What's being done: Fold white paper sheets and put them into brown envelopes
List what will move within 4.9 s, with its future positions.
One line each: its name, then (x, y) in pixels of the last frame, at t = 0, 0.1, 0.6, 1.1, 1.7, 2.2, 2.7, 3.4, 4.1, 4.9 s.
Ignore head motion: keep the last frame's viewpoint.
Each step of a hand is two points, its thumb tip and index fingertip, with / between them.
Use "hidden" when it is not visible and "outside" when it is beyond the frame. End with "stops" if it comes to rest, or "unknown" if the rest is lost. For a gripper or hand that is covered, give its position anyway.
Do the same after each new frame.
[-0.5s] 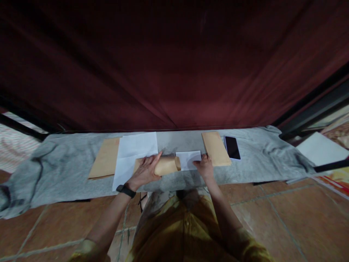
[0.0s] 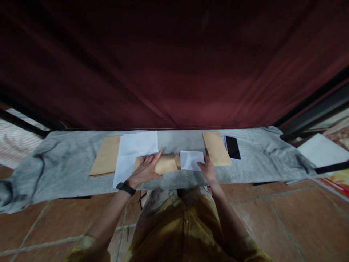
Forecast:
brown envelope: (157, 164) (157, 165) (157, 165) (156, 165) (157, 165) (157, 166) (158, 166) (159, 166) (159, 167) (166, 165)
folded white paper: (193, 160) (194, 162) (195, 166) (192, 166) (186, 164) (183, 165) (181, 165) (183, 167) (182, 166) hidden
left hand: (159, 175)/(161, 152) (159, 176)/(161, 152) (159, 176)/(162, 152) (160, 176)/(162, 153) (160, 177)/(163, 153) (160, 178)/(163, 154) (161, 178)/(164, 154) (161, 178)/(167, 156) (162, 179)/(167, 156) (167, 178)/(171, 153)
right hand: (198, 162)/(200, 161) (200, 164)/(200, 160) (205, 167)/(203, 164) (200, 166)/(196, 164) (195, 163)/(194, 163) (189, 165)/(188, 166) (184, 166)/(182, 167) stops

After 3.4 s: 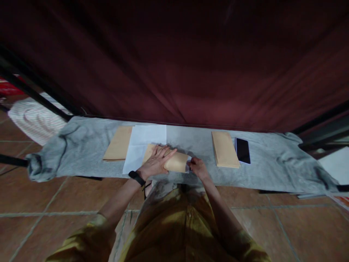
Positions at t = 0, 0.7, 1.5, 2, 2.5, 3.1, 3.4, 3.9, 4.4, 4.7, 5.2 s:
brown envelope: (166, 159) (166, 159) (174, 158) (187, 146) (190, 146) (191, 146) (191, 147) (194, 144) (194, 146) (191, 150) (191, 150)
left hand: (167, 170)/(175, 150) (168, 171)/(175, 150) (173, 171)/(180, 148) (186, 166)/(176, 152) (197, 167)/(190, 155) (196, 167)/(190, 155) (194, 162)/(191, 158) (194, 163)/(191, 157) (189, 163)/(188, 155) (186, 164)/(184, 156) (183, 166)/(183, 156)

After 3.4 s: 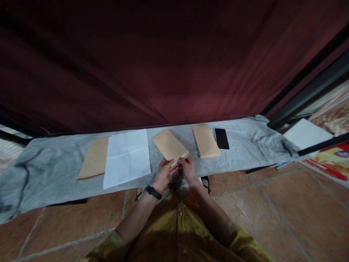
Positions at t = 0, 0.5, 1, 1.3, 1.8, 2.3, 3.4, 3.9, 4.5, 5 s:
left hand: (176, 160)/(173, 157) (176, 161)/(173, 156) (172, 162)/(170, 155) (170, 164)/(168, 157) (167, 166)/(166, 157) (177, 147)/(177, 141) (174, 170)/(176, 165) (170, 169)/(174, 164) (172, 175)/(178, 168) (178, 181)/(179, 171)
right hand: (180, 159)/(180, 158) (182, 159)/(182, 159) (186, 157)/(186, 157) (186, 157)/(183, 153) (174, 159)/(172, 152) (174, 160)/(172, 153) (179, 162)/(174, 157) (181, 166)/(179, 165) (181, 165)/(180, 165) (179, 170)/(174, 165)

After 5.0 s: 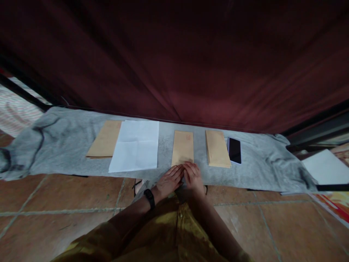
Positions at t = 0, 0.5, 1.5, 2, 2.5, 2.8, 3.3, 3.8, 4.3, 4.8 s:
left hand: (182, 183)/(184, 173) (180, 183)/(184, 171) (176, 182)/(181, 169) (175, 169)/(178, 166) (174, 162)/(178, 160) (183, 170)/(185, 161) (185, 174)/(185, 161) (185, 177)/(182, 161) (181, 178)/(176, 161) (182, 179)/(177, 161)
right hand: (186, 172)/(182, 165) (185, 178)/(185, 167) (184, 180)/(184, 168) (191, 167)/(193, 159) (193, 157)/(192, 157) (192, 156)/(192, 155) (187, 161)/(185, 156) (185, 169)/(185, 161) (190, 170)/(191, 160) (182, 169)/(182, 159)

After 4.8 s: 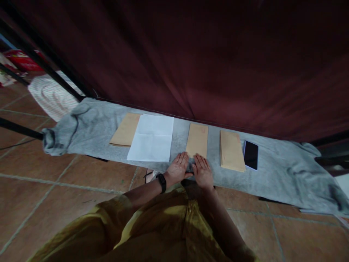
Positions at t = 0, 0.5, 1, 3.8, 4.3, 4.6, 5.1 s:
left hand: (193, 175)/(189, 157) (194, 176)/(195, 160) (195, 172)/(194, 158) unknown
right hand: (194, 165)/(194, 156) (196, 165)/(196, 156) (201, 167)/(203, 158) (197, 146)/(196, 140) (192, 167)/(191, 157) (192, 167)/(191, 157) (193, 169)/(193, 159)

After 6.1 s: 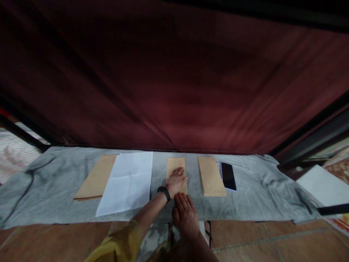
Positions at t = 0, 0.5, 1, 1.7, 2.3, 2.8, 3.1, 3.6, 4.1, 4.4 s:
left hand: (185, 178)/(185, 172) (174, 218)/(175, 201) (177, 214)/(174, 199) (177, 216)/(175, 199) (176, 218)/(177, 199) (173, 215)/(171, 200) (167, 201)/(167, 196) (169, 196)/(167, 196) (176, 194)/(170, 197) (175, 189)/(173, 193)
right hand: (177, 209)/(175, 196) (178, 208)/(176, 197) (182, 208)/(181, 197) (182, 210)/(180, 198) (178, 212)/(176, 199) (181, 212)/(181, 199) (181, 211)/(182, 198) (181, 211)/(182, 197) (180, 205)/(179, 194) (185, 193)/(181, 193)

